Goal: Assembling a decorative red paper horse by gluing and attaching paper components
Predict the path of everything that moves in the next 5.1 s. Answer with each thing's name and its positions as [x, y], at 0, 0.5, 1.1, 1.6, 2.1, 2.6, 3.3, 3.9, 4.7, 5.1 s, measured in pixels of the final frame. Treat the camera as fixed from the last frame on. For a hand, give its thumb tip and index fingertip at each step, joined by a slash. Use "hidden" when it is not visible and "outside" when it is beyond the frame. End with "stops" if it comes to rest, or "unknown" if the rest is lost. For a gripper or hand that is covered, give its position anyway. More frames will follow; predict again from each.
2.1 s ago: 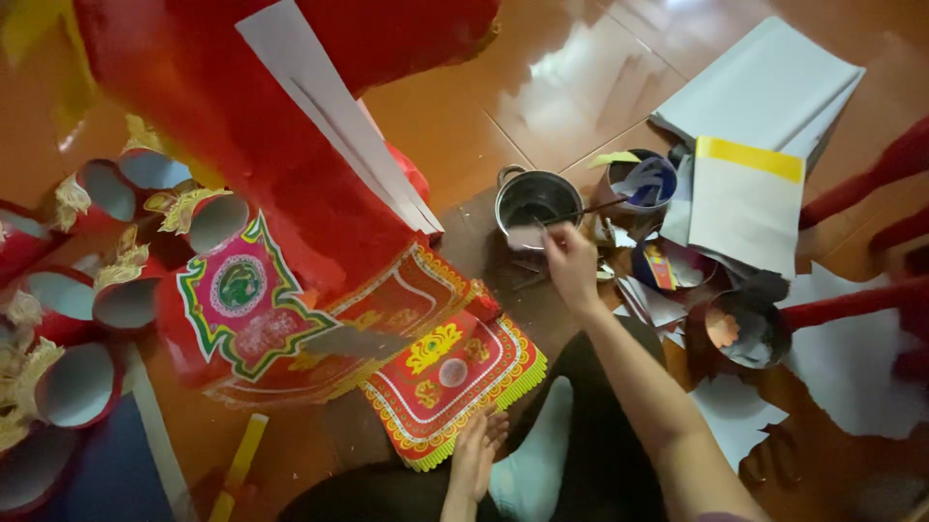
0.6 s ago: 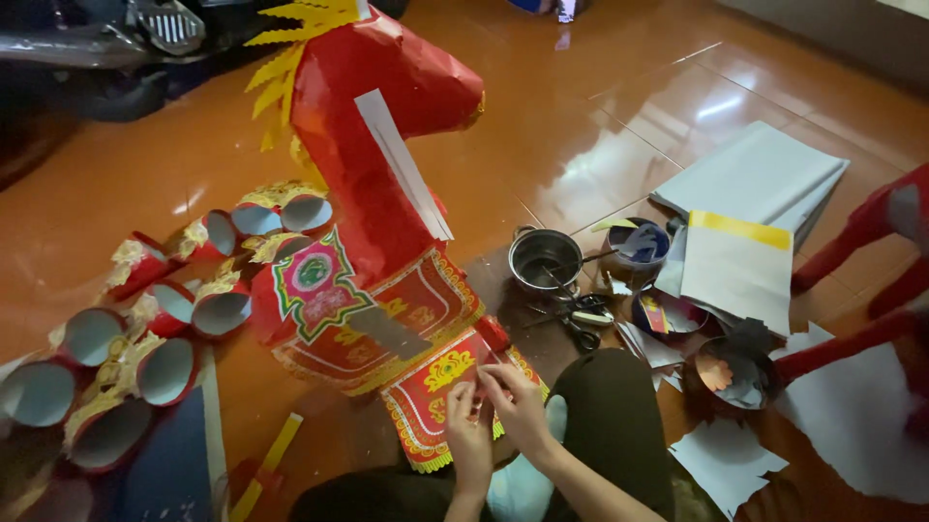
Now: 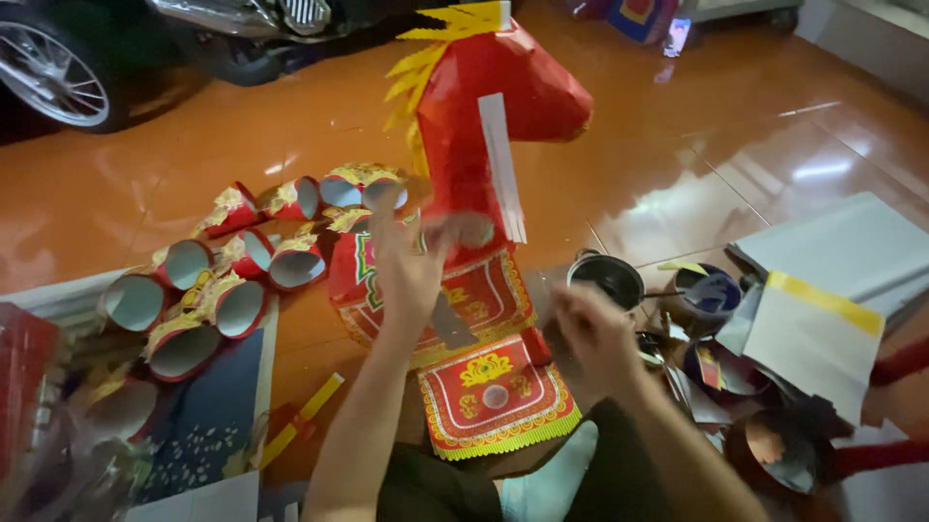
red paper horse: [457, 239] [457, 239] [457, 239] [457, 239] [457, 239] [457, 239] [455, 218] [463, 216] [468, 210] [467, 205]
dragon-head paper cutout: [463, 229] [475, 103] stops
thin glue applicator stick: [614, 308] [614, 308] [614, 308] [614, 308] [614, 308] [614, 308] [607, 305] [596, 316] [437, 193] [443, 227]
left hand: [434, 211]/[428, 204] [469, 96]/[462, 98] [468, 98]/[462, 104] [459, 86]/[401, 41] [450, 92]/[394, 43] [426, 209]/[415, 172] [430, 175]/[427, 168] [423, 186]/[411, 158] [415, 183]/[413, 161] [413, 194]/[411, 164]
right hand: [555, 307]/[549, 288] [496, 112]/[522, 12] [493, 106]/[531, 7] [491, 113]/[528, 17] [536, 95]/[550, 32] [596, 363]/[600, 360] [611, 325]/[608, 321] [598, 340]/[593, 327] [454, 264]/[440, 248] [465, 294]/[454, 276]

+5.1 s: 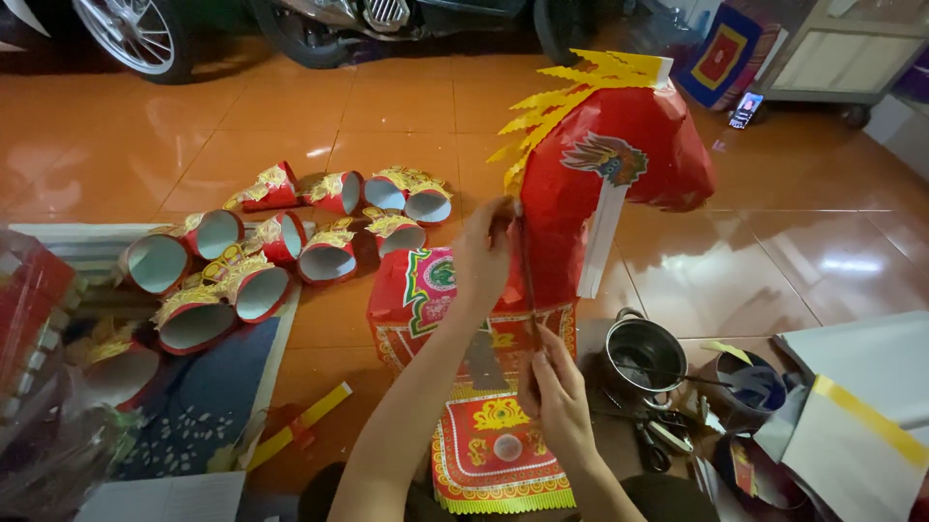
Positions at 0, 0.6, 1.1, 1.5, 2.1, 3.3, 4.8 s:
thin glue applicator stick: [525, 276] [576, 356] [652, 426] stops
left hand: [500, 233]/[507, 201] [512, 241]/[520, 204] [488, 215]/[495, 200] [512, 190]/[509, 187] [503, 200]/[506, 196] [508, 183]/[512, 188] [502, 195]/[484, 165]
right hand: [536, 354]/[526, 330] [590, 431]/[579, 404] [648, 490]/[645, 495] [644, 486]/[645, 474] [648, 485]/[649, 468] stops

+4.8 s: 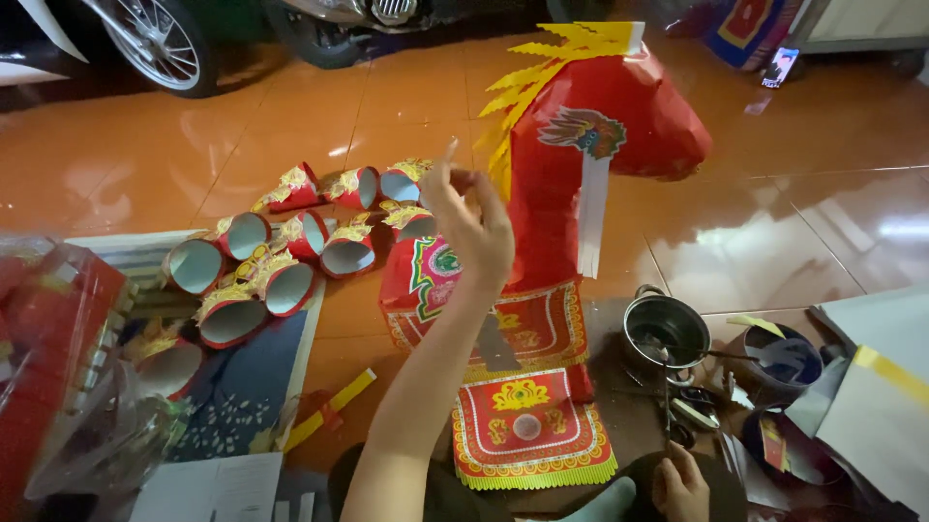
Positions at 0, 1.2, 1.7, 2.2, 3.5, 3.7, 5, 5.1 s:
red paper horse: [540, 232] [540, 232] [540, 232] [540, 232] [397, 251] [461, 258] [517, 211] [513, 212]
thin glue applicator stick: [666, 399] [665, 400] [666, 396] [673, 350] [685, 364] stops
left hand: [478, 174]/[456, 145] [515, 181]/[500, 133] [506, 242]/[499, 203] [464, 427]/[464, 424] [499, 465]/[489, 451] [498, 458]/[491, 444] [461, 358]/[443, 330] [458, 372]/[442, 346]
right hand: [664, 459]/[668, 442] [666, 460]/[667, 443] [667, 457]/[666, 438] [692, 386]/[686, 363] [537, 379]/[528, 369] [542, 377]/[546, 372] [547, 350]/[560, 319] [568, 383]/[571, 354]

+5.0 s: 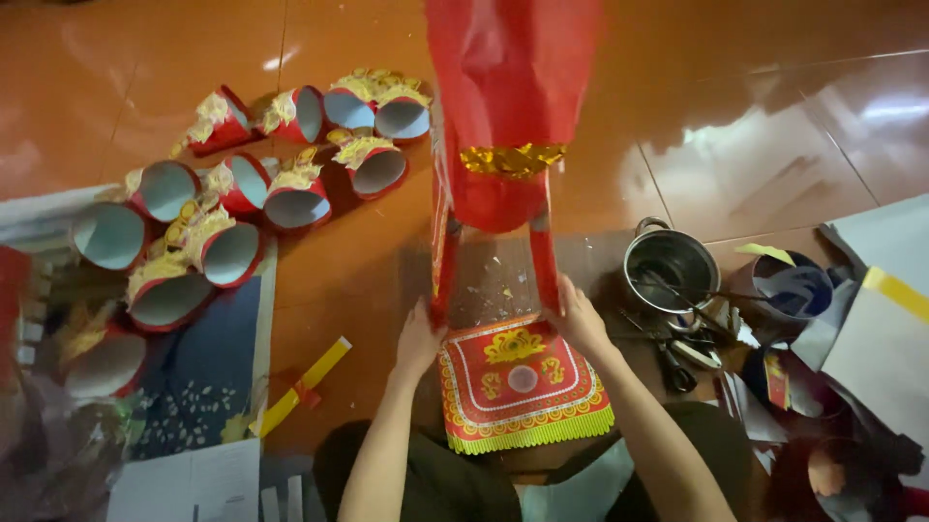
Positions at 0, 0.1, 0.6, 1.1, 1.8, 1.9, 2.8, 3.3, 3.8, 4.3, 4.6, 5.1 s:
thin glue applicator stick: [690, 304] [690, 304] [690, 304] [690, 304] [690, 304] [690, 304] [690, 304] [690, 304] [690, 304] [677, 291] [689, 283] [644, 304]
scalloped decorative paper panel with white back: hidden hidden hidden outside outside outside outside [661, 449] [529, 410] [533, 397] stops
left hand: [445, 328]/[421, 297] [442, 347]/[421, 317] [605, 496]/[603, 473] [604, 495]/[597, 457] [592, 495]/[584, 454] [594, 494]/[585, 456] [605, 503]/[575, 492] [513, 428]/[535, 428] [475, 398]/[457, 375] [470, 390]/[447, 373] [465, 396]/[455, 376] [462, 401]/[446, 381]
right hand: [542, 311]/[555, 274] [567, 345]/[569, 313] [702, 469]/[709, 447] outside outside outside outside [596, 489]/[602, 490] [533, 457]/[522, 423] [692, 321]/[684, 299] [702, 309]/[699, 301] [657, 349]/[652, 336]

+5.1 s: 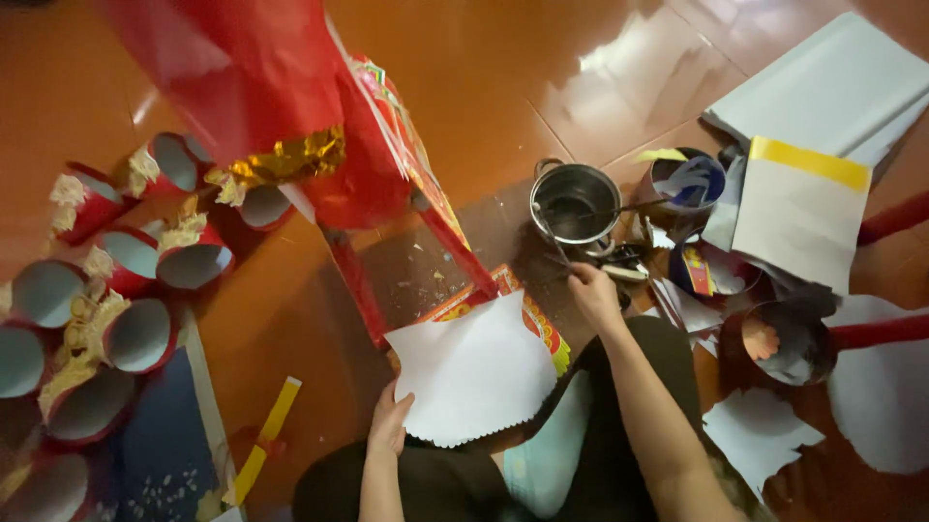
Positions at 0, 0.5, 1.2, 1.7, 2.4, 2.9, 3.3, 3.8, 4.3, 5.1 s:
thin glue applicator stick: [555, 241] [481, 188] [461, 153] [554, 187] [556, 244] [566, 332] [538, 307] [487, 339] [416, 370] [447, 437]
left hand: [412, 393]/[395, 379] [409, 388]/[398, 384] [406, 387]/[394, 386] [412, 388]/[409, 380] [424, 402]/[408, 389] [425, 422]/[405, 391] [424, 424]/[401, 393] [418, 423]/[402, 385] [423, 413]/[405, 389] [415, 401]/[416, 397]
right hand: [573, 279]/[567, 268] [518, 229]/[505, 215] [505, 198]/[486, 178] [583, 220]/[575, 213] [575, 272]/[566, 265] [603, 319]/[596, 318] [579, 316]/[574, 311] [523, 344]/[515, 344] [450, 371]/[441, 373] [498, 445]/[494, 448]

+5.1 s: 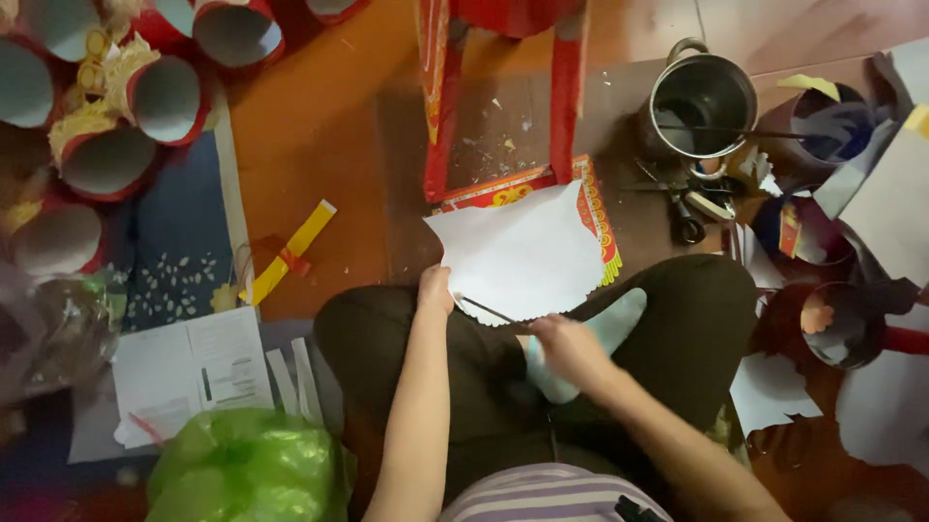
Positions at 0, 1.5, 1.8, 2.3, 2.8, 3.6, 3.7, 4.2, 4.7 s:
thin glue applicator stick: [493, 312] [621, 221] [631, 227] [702, 162] [724, 161] stops
scalloped decorative paper panel with white back: [520, 257] [511, 260] [511, 260] [511, 259] [520, 263] [572, 279] [572, 280] [514, 302] [539, 350]
left hand: [449, 269]/[448, 266] [444, 274]/[436, 270] [443, 273]/[436, 270] [445, 272]/[449, 277] [470, 272]/[459, 245] [532, 278]/[529, 240] [550, 284]/[533, 243] [448, 258]/[454, 227] [438, 247]/[443, 209]
right hand: [539, 334]/[533, 336] [651, 236]/[645, 221] [672, 227]/[659, 222] [709, 190]/[705, 185] [574, 242]/[557, 218] [530, 209]/[541, 221] [538, 212]/[554, 224] [490, 316]/[520, 331] [575, 275]/[582, 263]

